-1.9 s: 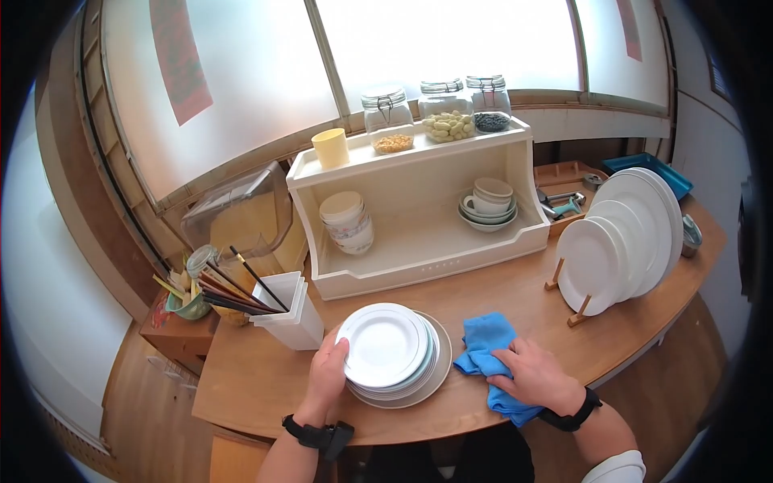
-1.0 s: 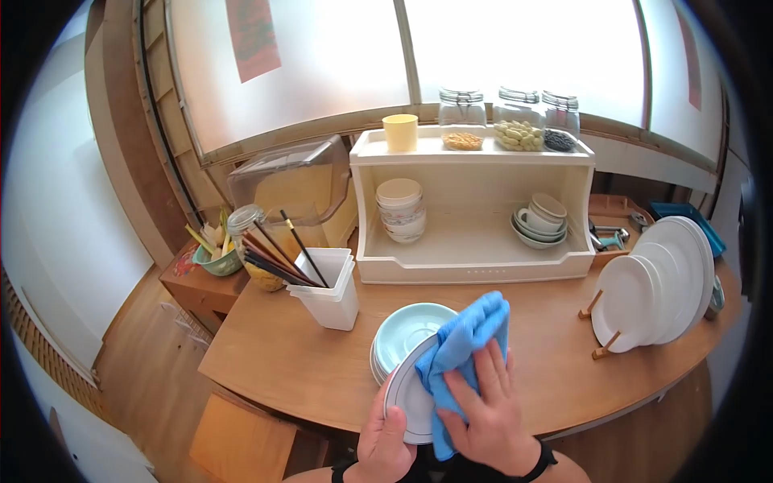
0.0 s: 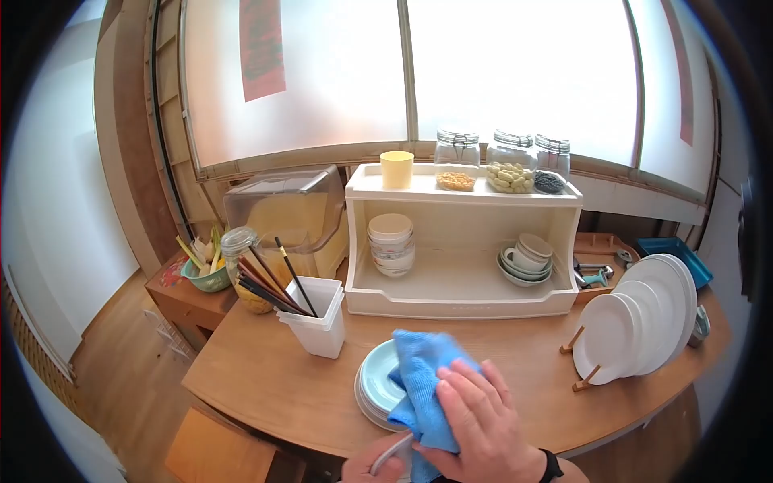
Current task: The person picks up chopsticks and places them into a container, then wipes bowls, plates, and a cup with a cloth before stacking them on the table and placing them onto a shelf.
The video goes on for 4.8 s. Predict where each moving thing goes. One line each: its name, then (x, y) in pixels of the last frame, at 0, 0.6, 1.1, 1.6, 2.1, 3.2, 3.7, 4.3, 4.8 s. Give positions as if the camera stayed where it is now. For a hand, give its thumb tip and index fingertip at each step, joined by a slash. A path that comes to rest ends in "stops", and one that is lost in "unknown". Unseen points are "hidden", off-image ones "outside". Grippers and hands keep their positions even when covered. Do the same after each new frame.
blue cloth: (429, 380) (455, 422) (481, 423) (477, 427) (492, 425) (521, 430) (536, 434) (527, 433) (518, 445)
small white plate with thin rim lines: (393, 454) (422, 462) (434, 460) (443, 462) (456, 443) (483, 465) outside (481, 467) (493, 441)
left hand: (391, 461)/(400, 428) (393, 473)/(399, 446) (388, 472)/(404, 444) (404, 480)/(401, 442) (436, 461)/(448, 428) outside/(445, 449) outside/(496, 474) (472, 479)/(495, 452) (475, 469)/(485, 429)
right hand: (431, 443)/(441, 395) (453, 464)/(456, 428) (471, 469)/(473, 432) (453, 480)/(463, 446) (477, 463)/(476, 430) (507, 475)/(489, 447) (554, 453)/(555, 407) (530, 464)/(549, 425) (528, 453)/(516, 436)

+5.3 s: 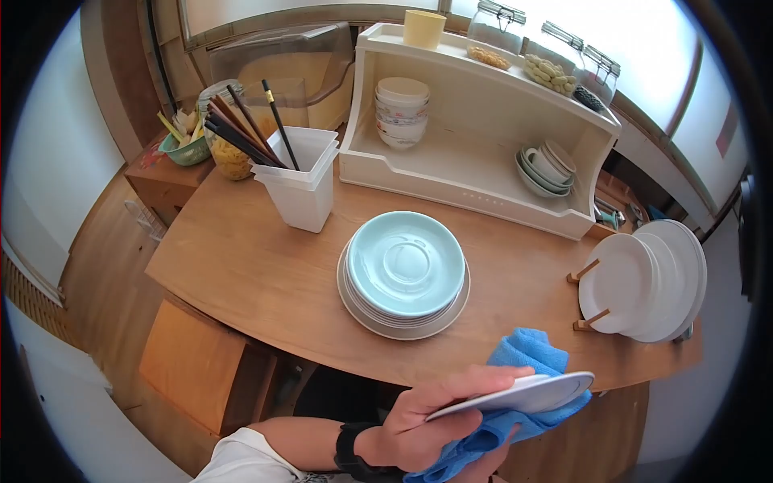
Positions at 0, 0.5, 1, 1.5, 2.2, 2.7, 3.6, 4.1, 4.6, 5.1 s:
blue cloth: (517, 405) (548, 375) (580, 377) (494, 355) (567, 371) (564, 377) (560, 375) (558, 372) (558, 373) (485, 360)
small white plate with thin rim lines: (513, 396) (511, 379) (499, 357) (479, 361) (513, 330) (525, 326) (514, 313) stops
light blue saucer: (406, 262) (406, 262) (406, 262) (406, 262) (406, 262) (406, 262) (406, 262) (406, 263) (387, 256) (457, 413)
left hand: (479, 422)/(509, 384) (464, 394)/(490, 358) (453, 353)/(470, 333) (451, 358)/(469, 332) (487, 314)/(500, 308) (500, 313)/(513, 310) (481, 351)/(479, 330) (363, 250)/(349, 229) (349, 227)/(348, 219) (414, 454)/(445, 411)
right hand: (534, 417)/(514, 382) (558, 398)/(549, 366) (562, 403)/(553, 389) (493, 404)/(516, 363) (559, 388)/(574, 371) (553, 397)/(571, 380) (546, 395)/(566, 378) (544, 393)/(566, 379) (549, 393)/(571, 376) (488, 411)/(487, 353)

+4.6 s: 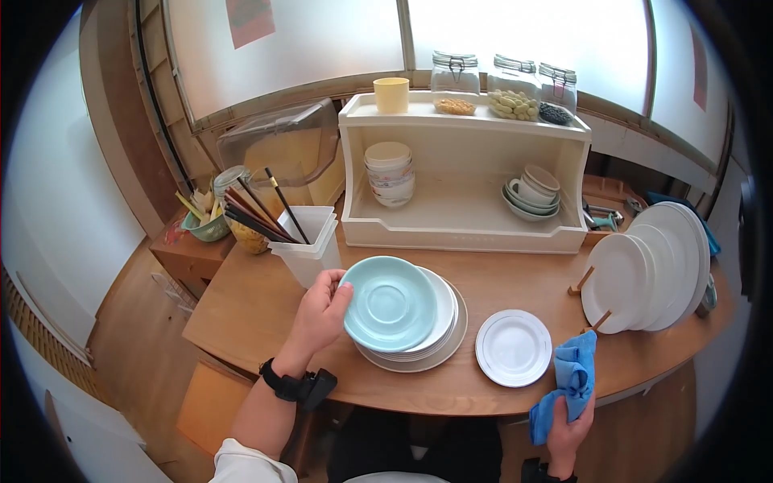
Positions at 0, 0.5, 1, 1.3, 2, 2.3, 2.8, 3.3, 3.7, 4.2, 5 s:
blue cloth: (568, 380) (473, 376) (494, 382) (485, 377) (534, 377) (513, 362) (464, 365) (465, 389) (521, 375) (522, 366) (471, 376)
light blue saucer: (386, 303) (443, 419) (439, 405) (454, 422) (461, 415) (451, 408) (451, 396) (449, 398) (456, 415) (439, 411) (421, 365)
left hand: (350, 284)/(350, 277) (400, 447)/(418, 409) (384, 416)/(397, 383) (408, 434)/(437, 400) (411, 431)/(431, 403) (387, 425)/(405, 392) (413, 436)/(398, 385) (418, 432)/(420, 387) (416, 443)/(429, 394) (415, 426)/(436, 392) (389, 375)/(413, 348)
right hand: (560, 401)/(581, 381) (478, 418)/(479, 371) (470, 420)/(472, 385) (470, 432)/(492, 392) (482, 418)/(480, 386) (485, 420)/(496, 382) (469, 404)/(474, 375) (456, 416)/(452, 394) (474, 420)/(467, 399) (479, 416)/(492, 384) (454, 424)/(470, 390)

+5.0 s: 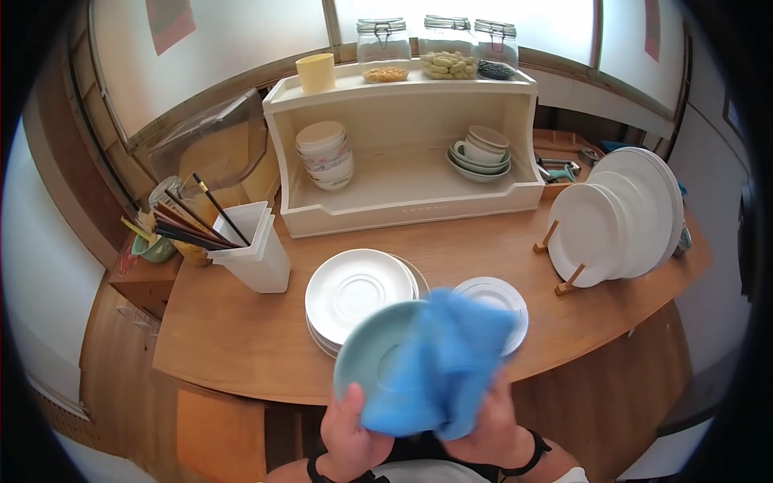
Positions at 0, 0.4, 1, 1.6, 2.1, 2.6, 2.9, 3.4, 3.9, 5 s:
blue cloth: (444, 362) (381, 385) (371, 416) (363, 416) (463, 347) (523, 350) (510, 392) (553, 366) (575, 348) (572, 349)
light blue saucer: (386, 360) (375, 361) (355, 351) (393, 350) (357, 387) (428, 411) (431, 391) (476, 360) (488, 320) (493, 313)
left hand: (352, 380)/(374, 343) (327, 405)/(356, 350) (300, 443)/(306, 415) (324, 419)/(351, 364) (291, 413)/(320, 363) (374, 424)/(387, 406) (398, 419)/(408, 405) (448, 395)/(453, 424) (470, 347)/(477, 372) (486, 392)/(472, 407)
right hand: (438, 416)/(446, 378) (422, 413)/(402, 378) (407, 436)/(395, 398) (411, 423)/(391, 387) (439, 408)/(425, 368) (499, 409)/(512, 357) (447, 428)/(466, 399) (535, 390)/(541, 357) (578, 360)/(578, 342) (565, 366)/(566, 349)

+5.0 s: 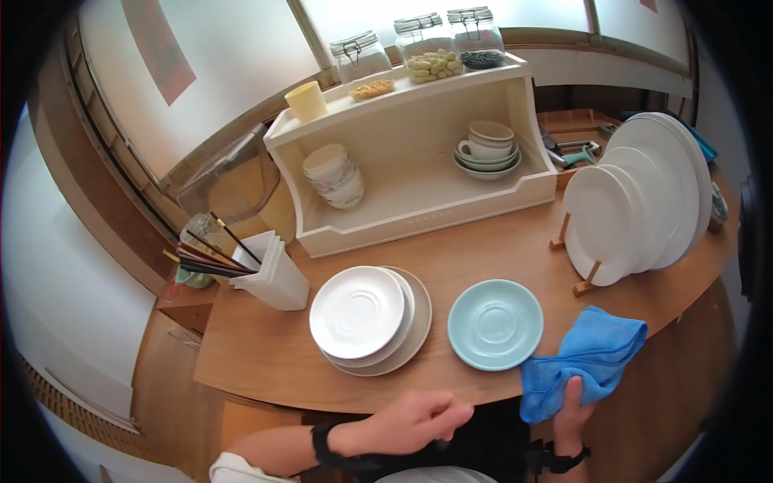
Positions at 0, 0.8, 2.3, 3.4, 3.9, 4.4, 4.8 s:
blue cloth: (586, 360) (567, 383) (368, 399) (317, 372) (369, 428) (357, 442) (351, 440)
white saucer: (356, 312) (363, 311) (345, 403) (325, 399) (347, 406) (323, 436) (308, 444)
left hand: (466, 410)/(457, 423) (317, 307)/(320, 306) (331, 420)/(327, 375) (307, 418)/(299, 380) (293, 437)/(291, 403) (274, 461)/(256, 413) (272, 458)/(270, 418)
right hand: (575, 380)/(582, 359) (564, 407)/(577, 375) (351, 439)/(333, 413) (340, 412)/(326, 370) (367, 413)/(363, 383) (357, 438)/(348, 408) (358, 457)/(336, 420)

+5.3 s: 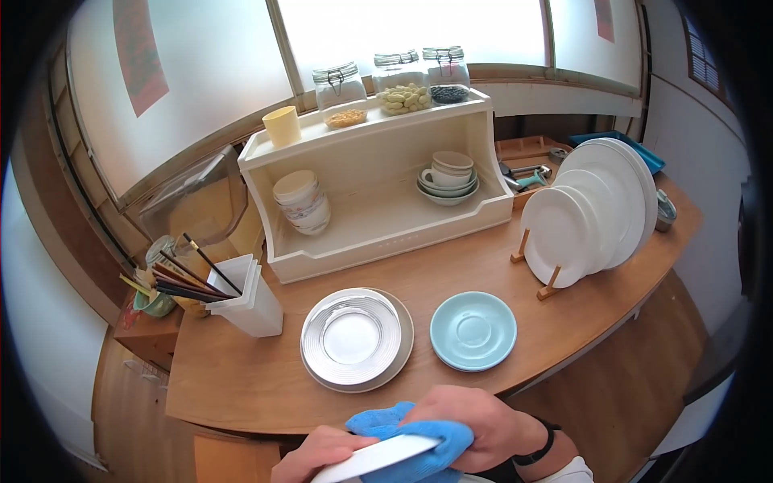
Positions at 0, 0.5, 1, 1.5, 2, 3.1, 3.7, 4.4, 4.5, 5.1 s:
blue cloth: (417, 447) (399, 451) (388, 445) (379, 441) (397, 458) (546, 401) (534, 411) (523, 417) (520, 416) (487, 435)
white saucer: (374, 458) (351, 441) (341, 428) (354, 407) (383, 421) (472, 331) stops
left hand: (315, 478)/(316, 430) (324, 469)/(328, 419) (325, 476)/(334, 425) (321, 463)/(327, 420) (372, 454)/(372, 417) (445, 360)/(424, 334) (448, 352)/(426, 331) (450, 370)/(427, 343) (424, 395)/(410, 363) (321, 355)/(309, 343)
right hand: (427, 455)/(401, 432) (412, 441)/(393, 416) (399, 438)/(382, 416) (389, 430)/(381, 406) (412, 449)/(407, 423) (576, 372)/(559, 373) (555, 385)/(544, 384) (541, 392)/(531, 390) (543, 391)/(531, 389) (504, 415)/(494, 415)

